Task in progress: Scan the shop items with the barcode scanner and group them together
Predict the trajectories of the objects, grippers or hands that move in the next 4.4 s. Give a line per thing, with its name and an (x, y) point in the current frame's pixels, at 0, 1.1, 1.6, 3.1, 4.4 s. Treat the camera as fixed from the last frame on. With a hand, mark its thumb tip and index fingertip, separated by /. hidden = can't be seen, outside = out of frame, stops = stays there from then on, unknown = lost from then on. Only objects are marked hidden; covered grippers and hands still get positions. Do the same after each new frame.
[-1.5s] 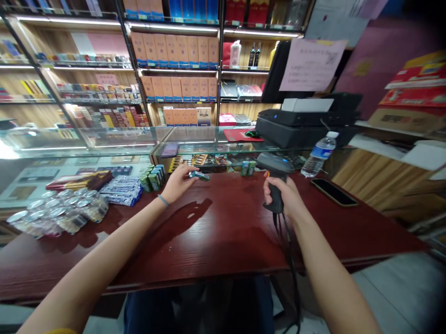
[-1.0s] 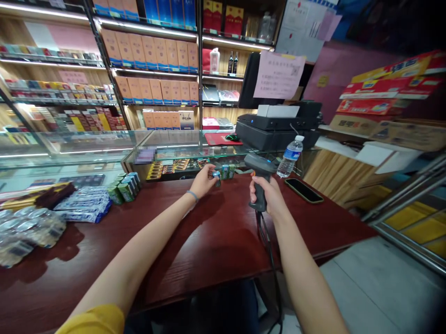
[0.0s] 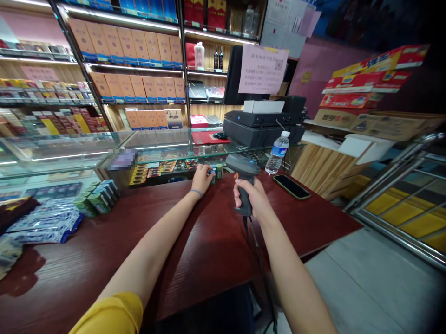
dark gray barcode scanner: (242, 176) (230, 177) (200, 182) (184, 205) (242, 163)
blue-green gum pack: (213, 173) (204, 177) hidden hidden hidden
green gum pack: (86, 206) (86, 206) (81, 196) (121, 197) (202, 176)
left hand: (213, 175)/(213, 170) (178, 173)/(178, 167) (88, 192)/(87, 182) (119, 204)/(115, 198) (198, 178)/(201, 170)
right hand: (235, 180)/(236, 178) (220, 182)/(222, 180) (191, 188)/(194, 188) (176, 220)/(186, 222) (234, 167)/(235, 166)

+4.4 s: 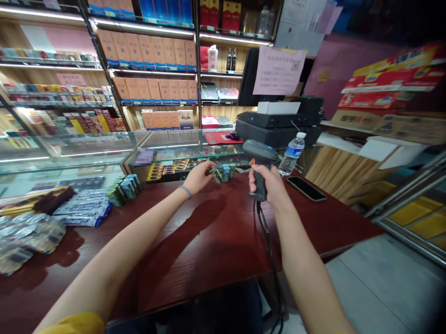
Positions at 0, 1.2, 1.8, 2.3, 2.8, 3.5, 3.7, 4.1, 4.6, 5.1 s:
dark gray barcode scanner: (260, 161) (265, 159) (261, 161) (244, 169) (225, 182) (220, 186) (218, 186) (209, 196) stops
green gum pack: (218, 173) (235, 173) (228, 173) (220, 176) hidden hidden hidden hidden hidden hidden
green gum pack: (115, 197) (115, 197) (115, 197) (115, 197) (115, 197) (122, 193) (138, 190) (148, 189) stops
left hand: (214, 176)/(216, 168) (234, 173)/(236, 168) (227, 170)/(228, 162) (167, 173)/(168, 172) (107, 192)/(109, 180) (117, 198)/(113, 190) (131, 196)/(127, 188) (142, 196)/(137, 190) (139, 193)/(142, 188) (145, 196)/(147, 187)
right hand: (252, 165)/(252, 165) (258, 163)/(256, 163) (254, 165)/(253, 165) (235, 174)/(236, 172) (217, 188)/(220, 189) (212, 193)/(214, 192) (209, 195)/(212, 194) (202, 207)/(212, 214) (202, 206)/(212, 215) (202, 206)/(209, 210)

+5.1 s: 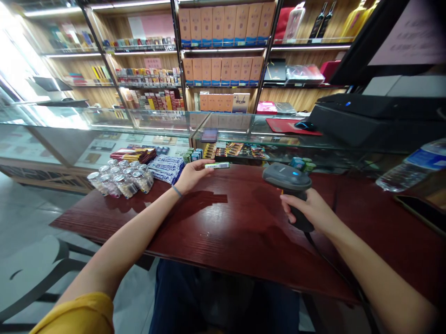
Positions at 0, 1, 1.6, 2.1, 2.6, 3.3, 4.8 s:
dark gray barcode scanner: (289, 186) (292, 187) (349, 168) (389, 162) (397, 159) (400, 160) (326, 175)
green gum pack: (217, 165) (216, 166) (236, 169) (292, 175) (309, 172) (310, 172) hidden
green gum pack: hidden hidden (190, 161) (190, 161) (190, 161) (190, 161) (199, 155)
left hand: (215, 170)/(214, 162) (214, 169)/(214, 162) (240, 170)/(234, 162) (296, 176)/(294, 169) (309, 179)/(314, 168) (308, 178)/(313, 170) (204, 150)/(204, 143)
right hand: (278, 195)/(282, 202) (282, 195)/(283, 198) (334, 171)/(331, 170) (373, 164)/(367, 164) (382, 163)/(374, 163) (385, 163)/(376, 164) (314, 176)/(312, 176)

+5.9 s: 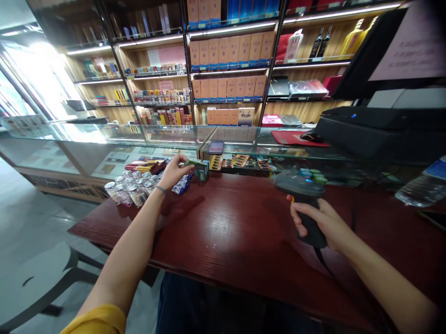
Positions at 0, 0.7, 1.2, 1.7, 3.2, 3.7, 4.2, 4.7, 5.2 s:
dark gray barcode scanner: (302, 194) (290, 204) (306, 194) (357, 180) (408, 172) (411, 171) (405, 171) (384, 175) (331, 186)
green gum pack: (196, 165) (225, 178) (226, 177) (242, 179) (329, 186) (330, 184) (330, 183) (338, 188) hidden
left hand: (195, 167)/(188, 162) (222, 183)/(218, 177) (222, 182)/(219, 174) (237, 177)/(231, 170) (317, 191)/(322, 185) (318, 189)/(322, 181) (318, 190)/(321, 180) (291, 180)/(293, 170) (213, 169)/(213, 166)
right hand: (290, 201)/(288, 202) (280, 214)/(286, 222) (295, 202)/(300, 210) (343, 182)/(344, 186) (393, 174)/(386, 175) (395, 174)/(386, 174) (393, 174)/(383, 173) (371, 176)/(365, 177) (319, 187)/(318, 190)

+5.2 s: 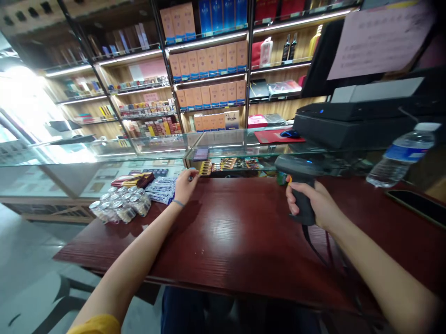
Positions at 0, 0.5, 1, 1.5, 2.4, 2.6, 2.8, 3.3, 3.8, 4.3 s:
dark gray barcode scanner: (298, 180) (284, 187) (283, 188) (274, 193) (279, 190) (293, 181) (309, 174) (337, 163) (342, 161) (342, 162)
blue-green gum pack: (191, 179) (189, 178) (190, 181) (209, 177) (210, 179) (213, 182) (220, 186) (256, 184) (281, 178) (286, 176)
left hand: (198, 176)/(198, 173) (186, 183)/(189, 173) (190, 183)/(189, 175) (207, 184)/(204, 177) (207, 184)/(205, 177) (210, 185)/(206, 177) (217, 187)/(212, 180) (255, 182)/(255, 178) (279, 180)/(281, 176) (281, 181)/(286, 174)
right hand: (288, 182)/(289, 184) (274, 192)/(274, 194) (273, 192)/(273, 193) (265, 202)/(273, 208) (269, 198)/(276, 206) (281, 187)/(285, 192) (297, 178)/(302, 184) (324, 168)/(326, 169) (330, 166)/(330, 167) (330, 166)/(332, 170)

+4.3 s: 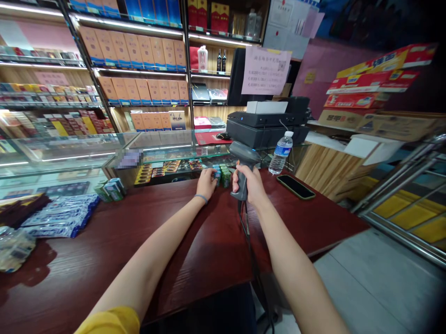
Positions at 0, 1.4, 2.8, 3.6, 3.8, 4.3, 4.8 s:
dark gray barcode scanner: (243, 162) (221, 176) (204, 193) (194, 204) (195, 202) (203, 190) (232, 168)
blue-green gum pack: hidden (108, 191) (107, 193) (128, 190) (128, 190) (126, 194) (149, 186)
left hand: (214, 180)/(217, 173) (152, 181)/(151, 173) (114, 197)/(111, 191) (124, 196)/(121, 190) (124, 196)/(121, 190) (125, 197)/(126, 187) (152, 185)/(151, 173)
right hand: (236, 166)/(239, 169) (212, 181)/(214, 181) (194, 200)/(198, 202) (186, 216)/(197, 223) (186, 215)/(197, 222) (194, 200)/(198, 201) (223, 173)/(225, 172)

